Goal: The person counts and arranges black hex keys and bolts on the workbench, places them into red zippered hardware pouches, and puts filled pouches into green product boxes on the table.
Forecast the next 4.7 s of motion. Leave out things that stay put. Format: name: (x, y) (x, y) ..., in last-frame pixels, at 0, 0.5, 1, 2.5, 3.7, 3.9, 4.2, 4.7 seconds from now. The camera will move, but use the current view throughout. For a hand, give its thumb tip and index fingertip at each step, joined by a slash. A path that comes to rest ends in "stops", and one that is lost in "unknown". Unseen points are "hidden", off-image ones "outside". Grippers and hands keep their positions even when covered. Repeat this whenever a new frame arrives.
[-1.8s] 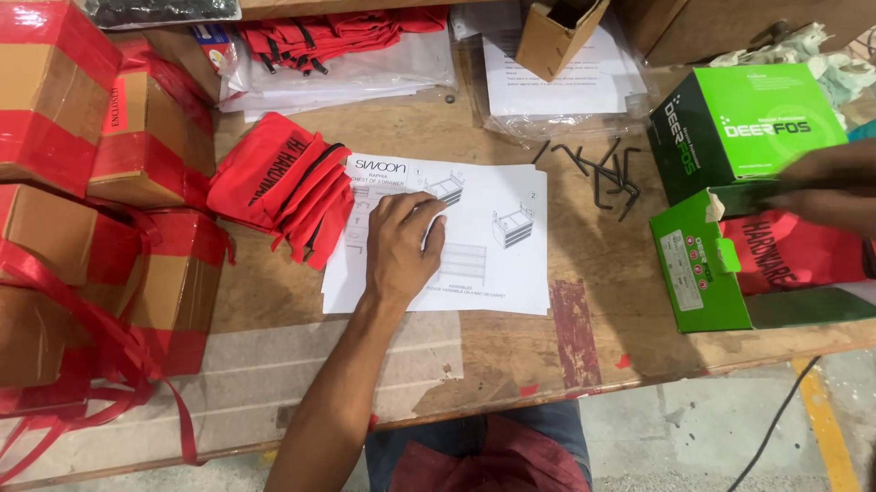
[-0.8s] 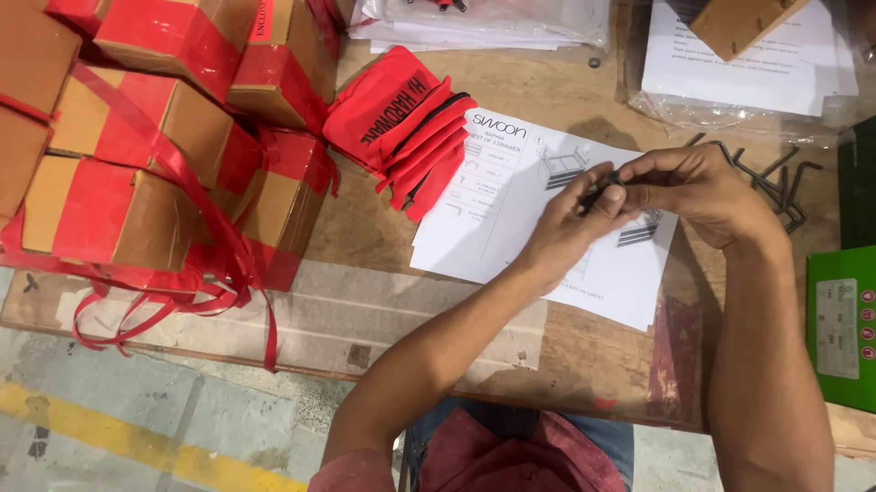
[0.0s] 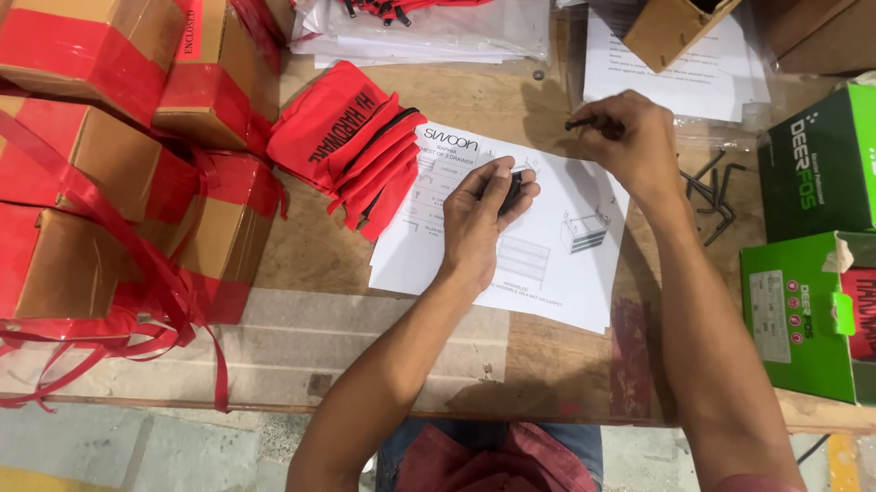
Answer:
handful of black bolts: (509, 189) (505, 174) (509, 196) (506, 200) (503, 204) (502, 207) (502, 197) (505, 189)
black bolt: (580, 123) (553, 120) stops
left hand: (503, 172)/(514, 166) (501, 174)/(510, 158) (498, 168)/(520, 189) (502, 170)/(520, 195) (507, 175)/(524, 202) (507, 174)/(524, 202) (474, 165)/(519, 176) (461, 157)/(519, 155)
right hand: (586, 130)/(582, 112) (557, 138)/(553, 107) (520, 187)/(511, 165) (585, 131)/(583, 107) (573, 134)/(574, 121) (570, 134)/(573, 122) (580, 135)/(581, 116) (520, 201)/(505, 165)

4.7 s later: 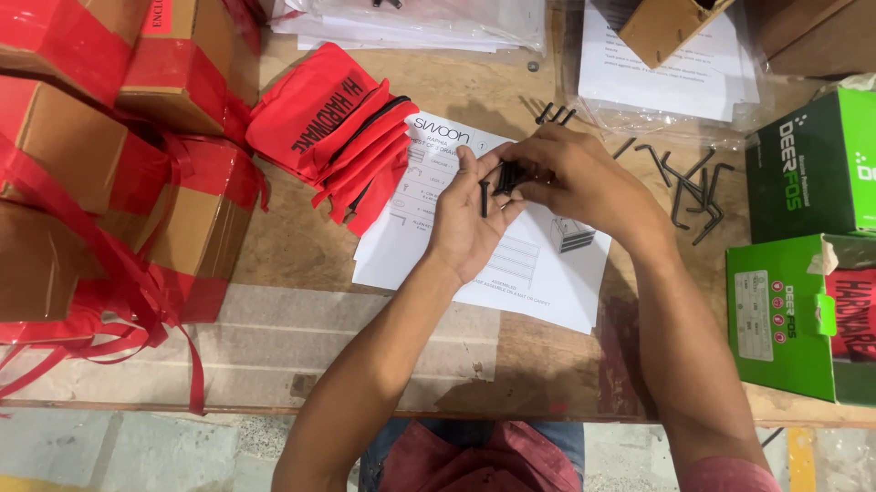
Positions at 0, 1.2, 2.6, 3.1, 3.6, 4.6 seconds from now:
handful of black bolts: (502, 180) (484, 178) (496, 164) (487, 162) (491, 162) (491, 167)
left hand: (458, 146)/(517, 146) (512, 174)/(510, 154) (494, 161)/(500, 135) (496, 162)/(500, 138) stops
right hand: (518, 193)/(504, 156) (587, 129)/(583, 117) (515, 180)/(507, 158) (601, 136)/(571, 103) (618, 120)/(614, 112) (624, 117)/(623, 92)

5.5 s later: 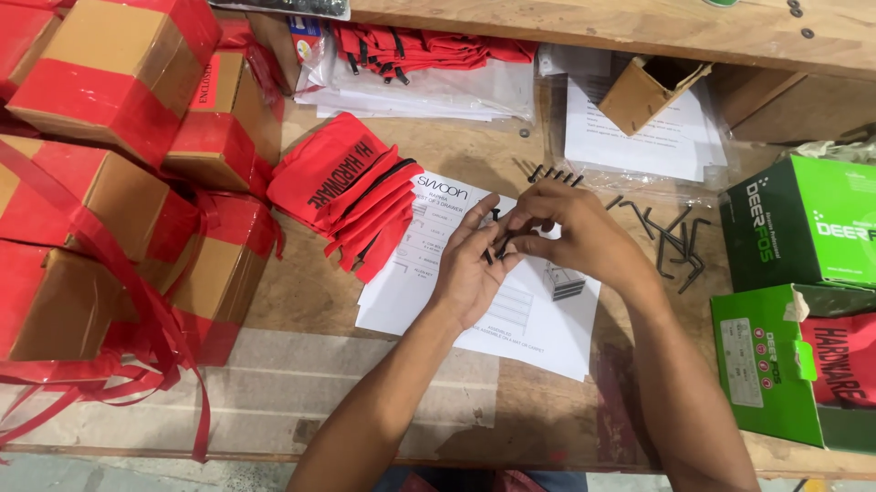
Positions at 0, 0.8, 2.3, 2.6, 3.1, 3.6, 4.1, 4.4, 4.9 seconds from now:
handful of black bolts: (494, 236) (481, 231) (523, 235) (676, 268) hidden hidden hidden hidden hidden
black bolt: (502, 245) (522, 169) (513, 159) (513, 159) (513, 159) (513, 159) (503, 143) (511, 158) (506, 151)
left hand: (491, 226)/(498, 197) (485, 222)/(489, 197) (493, 218)/(529, 200) (507, 227)/(541, 205) (566, 278)/(570, 264) (562, 309)/(574, 301) (570, 321)/(588, 309) stops
right hand: (517, 244)/(512, 221) (530, 168)/(527, 155) (515, 249)/(513, 210) (657, 272)/(663, 248) (837, 337)/(835, 304) (525, 143)/(520, 126) (506, 145)/(504, 138) (503, 143)/(503, 138) (495, 136)/(502, 130)

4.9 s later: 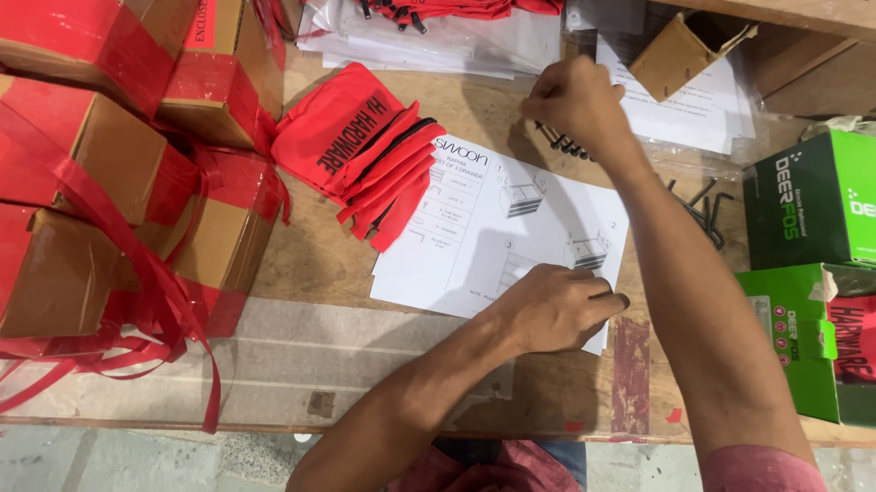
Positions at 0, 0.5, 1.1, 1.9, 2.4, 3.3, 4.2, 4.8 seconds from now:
left hand: (598, 314)/(622, 305) (601, 312)/(613, 305) (599, 311)/(614, 304) (603, 313)/(609, 306) (598, 318)/(612, 308) (602, 315)/(615, 309) (604, 317)/(620, 309) (400, 148)/(399, 119)
right hand: (530, 110)/(537, 103) (545, 125)/(540, 111) (551, 135)/(543, 122) (547, 188)/(554, 119) (558, 189)/(571, 130) (585, 195)/(602, 140) (602, 159)/(612, 117) (612, 159)/(620, 125)

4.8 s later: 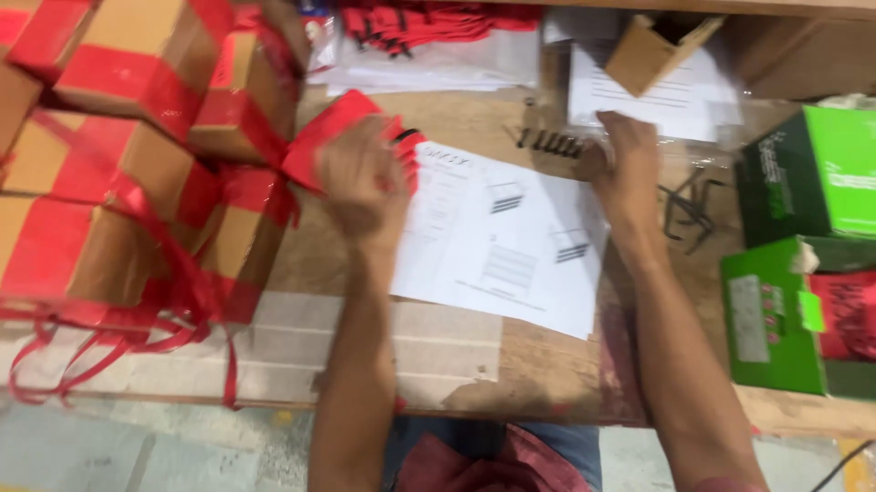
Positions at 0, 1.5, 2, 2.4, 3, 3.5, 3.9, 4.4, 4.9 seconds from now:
red zippered hardware pouch: (328, 134) (352, 132) (526, 162) (512, 162) (530, 153) (549, 177) (554, 172) (553, 177) (541, 167)
black bolt: (569, 148) (584, 125) (582, 136) (559, 141) (584, 135) hidden hidden hidden hidden
black bolt: (578, 150) (592, 142) (592, 164) (573, 159) (598, 156) hidden hidden hidden hidden
left hand: (388, 149)/(384, 125) (369, 138)/(362, 131) (519, 161)/(521, 141) (486, 170)/(504, 158) (497, 156)/(517, 135) (536, 179)/(547, 137) (539, 184)/(550, 133) (538, 183)/(551, 140) (529, 182)/(536, 127)
right hand: (595, 149)/(598, 117) (602, 118)/(603, 110) (598, 131)/(600, 113) (571, 140)/(575, 120) (598, 136)/(599, 114) (568, 141)/(567, 115) (581, 137)/(597, 88) (562, 145)/(576, 87) (582, 142)/(583, 123)

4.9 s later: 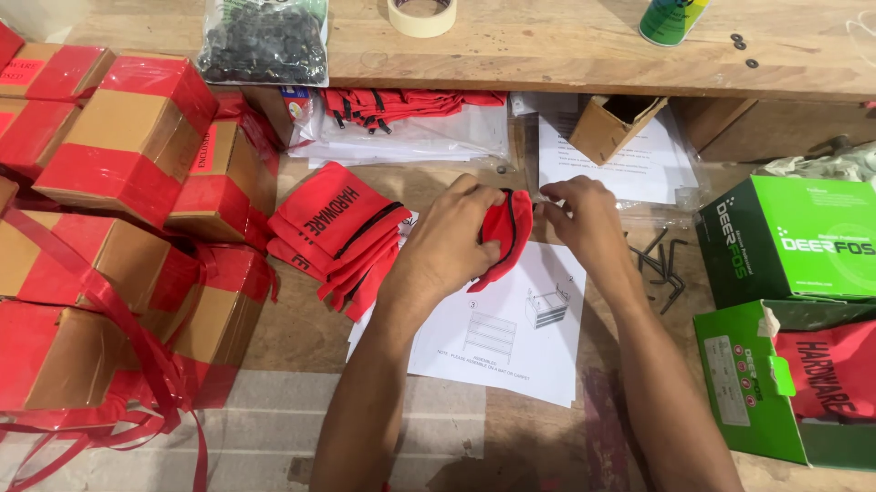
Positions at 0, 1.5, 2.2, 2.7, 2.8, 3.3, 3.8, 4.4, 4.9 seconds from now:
black bolt: hidden hidden hidden hidden hidden hidden hidden (550, 181) (516, 191)
left hand: (494, 248)/(497, 196) (492, 248)/(499, 198) (492, 248)/(497, 201) (490, 244)/(495, 194) (492, 246)/(496, 195) (492, 246)/(495, 196) (478, 239)/(480, 186) (490, 242)/(491, 188) (494, 240)/(492, 188)
right hand: (545, 205)/(545, 187) (529, 209)/(527, 194) (516, 211)/(524, 166) (526, 212)/(522, 194) (533, 201)/(530, 187) (516, 210)/(517, 174) (501, 222)/(500, 189) (563, 185)/(584, 155) (521, 194)/(539, 182)

